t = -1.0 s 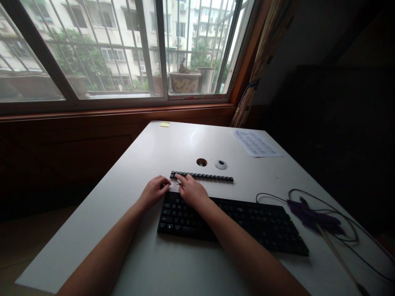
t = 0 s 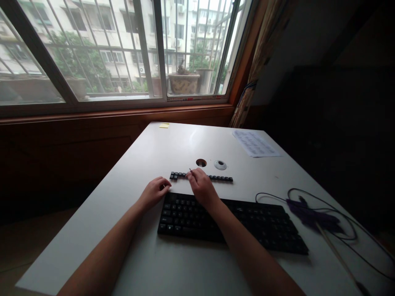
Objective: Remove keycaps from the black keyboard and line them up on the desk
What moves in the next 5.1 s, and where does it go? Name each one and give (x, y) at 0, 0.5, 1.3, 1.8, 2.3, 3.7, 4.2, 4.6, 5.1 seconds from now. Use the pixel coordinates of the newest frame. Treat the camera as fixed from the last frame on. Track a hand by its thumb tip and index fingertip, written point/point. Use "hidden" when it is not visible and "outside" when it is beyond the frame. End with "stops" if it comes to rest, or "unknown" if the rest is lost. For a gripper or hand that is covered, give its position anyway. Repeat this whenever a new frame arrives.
wire keycap puller with black handle: (191, 173) (188, 184) (175, 191) (184, 187) (174, 194) (185, 183) stops
left hand: (169, 186)/(171, 187) (170, 188)/(172, 191) (171, 189)/(170, 192) (170, 189)/(172, 191) (170, 190)/(171, 192) (174, 192)/(177, 181) stops
right hand: (190, 173)/(187, 178) (188, 175)/(187, 182) (168, 196)/(175, 196) (176, 189)/(181, 193) (167, 200)/(174, 198) (188, 175)/(184, 181) (186, 177)/(183, 182) stops

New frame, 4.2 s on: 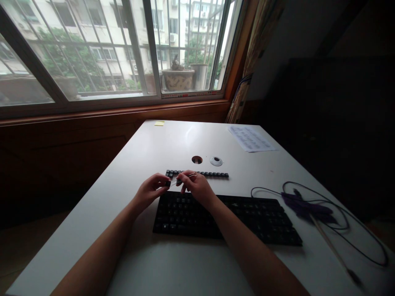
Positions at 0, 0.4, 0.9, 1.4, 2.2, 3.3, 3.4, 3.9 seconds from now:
black keycap: (168, 183) (168, 183) (168, 182) (167, 180) (170, 183) (177, 185) stops
left hand: (169, 188)/(169, 182) (169, 187)/(170, 182) (168, 185)/(170, 181) (167, 184)/(167, 179) (168, 187)/(168, 183) (169, 190)/(171, 191) stops
right hand: (181, 175)/(178, 180) (180, 175)/(178, 180) (179, 178)/(176, 182) (179, 179)/(178, 183) (175, 186)/(172, 181) (180, 186)/(180, 186) stops

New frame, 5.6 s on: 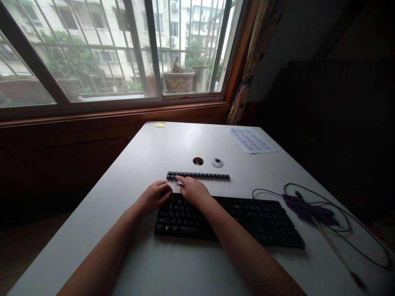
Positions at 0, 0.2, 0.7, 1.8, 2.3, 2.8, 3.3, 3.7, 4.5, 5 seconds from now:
left hand: (171, 193)/(172, 195) (171, 191)/(172, 193) (171, 185)/(174, 178) (171, 185)/(175, 176) (169, 184)/(171, 174) (167, 184)/(170, 176) stops

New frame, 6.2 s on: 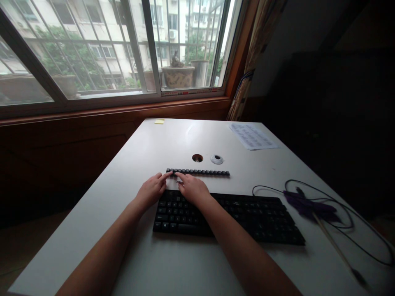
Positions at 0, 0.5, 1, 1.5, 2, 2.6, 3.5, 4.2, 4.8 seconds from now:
wire keycap puller with black handle: (180, 182) (179, 181) (179, 181) (180, 182) (180, 182) (180, 182) (181, 182) (181, 181) (188, 172)
left hand: (164, 183)/(172, 172) (164, 183)/(172, 174) (164, 183)/(172, 174) (164, 183)/(171, 173) (164, 183)/(170, 177) (164, 183)/(171, 177) (164, 184)/(174, 178) (164, 184)/(174, 178) (164, 186)/(169, 186)
right hand: (180, 184)/(177, 173) (180, 185)/(176, 173) (180, 184)/(176, 173) (179, 184)/(177, 172) (179, 184)/(177, 172) (180, 184)/(177, 173) (181, 184)/(179, 174) (181, 184)/(179, 176) (185, 170)/(185, 174)

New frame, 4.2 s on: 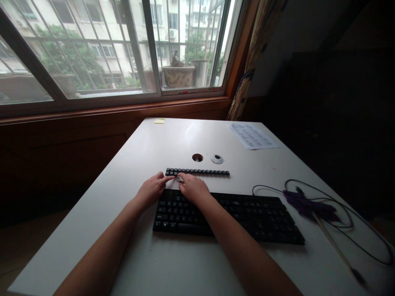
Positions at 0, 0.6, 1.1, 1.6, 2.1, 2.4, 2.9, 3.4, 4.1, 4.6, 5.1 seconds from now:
wire keycap puller with black handle: (181, 181) (188, 172) (184, 179) (176, 185) (182, 186) (184, 187) (187, 184) (189, 178) (209, 177) (210, 185) hidden
left hand: (164, 184)/(174, 177) (164, 185)/(169, 186) (166, 187)/(166, 191) (166, 188)/(166, 191) (166, 187)/(167, 190) (166, 187)/(167, 190) (167, 186)/(170, 186) (175, 195)/(178, 188) (179, 197)/(183, 194) (178, 193)/(180, 192) (172, 191)/(176, 186)
right hand: (181, 184)/(179, 176) (185, 169)/(185, 174) (177, 175)/(180, 184) (165, 188)/(176, 190) (176, 176)/(182, 187) (181, 174)/(184, 184) (184, 169)/(187, 181) (191, 161)/(191, 174) (202, 167)/(209, 174) (194, 183)/(201, 183) (187, 172)/(190, 182)

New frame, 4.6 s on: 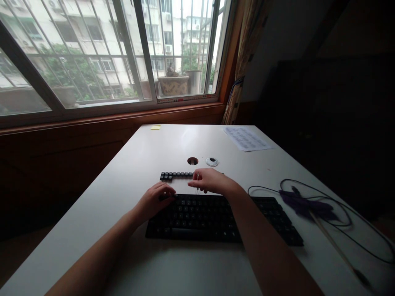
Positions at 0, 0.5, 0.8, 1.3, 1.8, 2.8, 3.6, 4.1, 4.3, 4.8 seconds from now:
black keycap: (171, 194) (168, 191) (170, 191) (172, 188) (171, 186) (169, 183) (173, 182) (179, 182) (176, 183) (176, 182)
left hand: (172, 197)/(175, 195) (165, 195)/(169, 189) (165, 196)/(169, 190) (167, 194)/(169, 187) (169, 192)/(169, 188) (168, 188)/(166, 183) (167, 188)/(167, 184) (154, 176)/(156, 176) stops
right hand: (188, 185)/(195, 186) (180, 175)/(183, 185) (174, 190)/(174, 192) (175, 190)/(173, 188) (174, 187)/(173, 185) (174, 185)/(173, 182) (178, 184)/(176, 182) (182, 183)/(180, 182) stops

